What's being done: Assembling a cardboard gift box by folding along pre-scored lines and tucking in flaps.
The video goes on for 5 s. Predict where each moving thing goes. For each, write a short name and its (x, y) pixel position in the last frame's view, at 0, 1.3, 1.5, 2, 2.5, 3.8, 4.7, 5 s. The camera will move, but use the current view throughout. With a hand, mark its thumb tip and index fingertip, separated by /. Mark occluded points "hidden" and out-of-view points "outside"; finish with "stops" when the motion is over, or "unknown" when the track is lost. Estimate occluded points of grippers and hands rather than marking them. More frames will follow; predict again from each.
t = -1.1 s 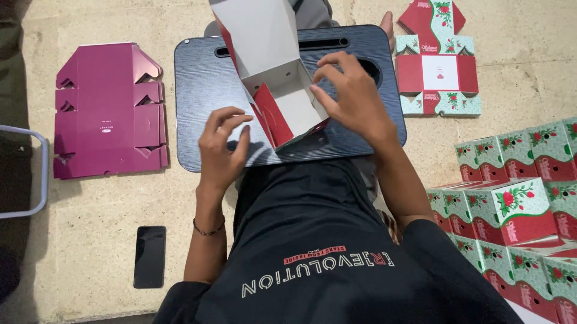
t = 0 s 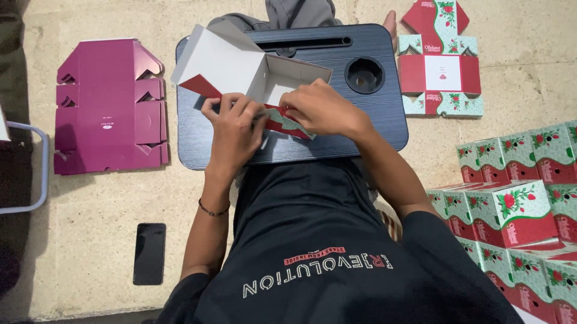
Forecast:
red and green floral gift box: (275, 86) (280, 87) (280, 88) (275, 85) (289, 72) (280, 84) (281, 95) (282, 95)
left hand: (265, 116)/(265, 111) (283, 120)/(285, 121) (281, 121)/(286, 122) (283, 115)/(283, 119) (271, 103)/(279, 104) (238, 55)/(240, 63) (247, 103)/(237, 109) (249, 102)/(237, 109)
right hand: (291, 113)/(287, 114) (288, 115)/(284, 113) (288, 120)/(290, 113) (309, 103)/(310, 101) (287, 126)/(283, 113) (303, 42)/(305, 46) (307, 93)/(301, 65) (309, 96)/(302, 68)

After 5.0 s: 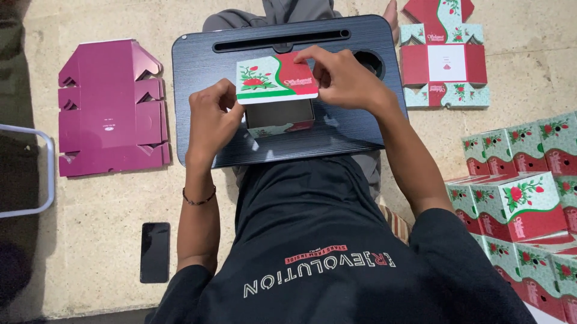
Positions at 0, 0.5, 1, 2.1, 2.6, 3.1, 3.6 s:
left hand: (244, 99)/(232, 107) (236, 111)/(234, 111) (235, 113)/(235, 113) (253, 115)/(248, 112) (251, 113)/(247, 103) (251, 111)/(251, 103) (252, 114)/(253, 106)
right hand: (306, 92)/(297, 62) (311, 79)/(297, 59) (308, 90)/(299, 63) (312, 99)/(309, 90) (311, 104)/(309, 94) (313, 103)/(311, 96) (312, 108)/(311, 104)

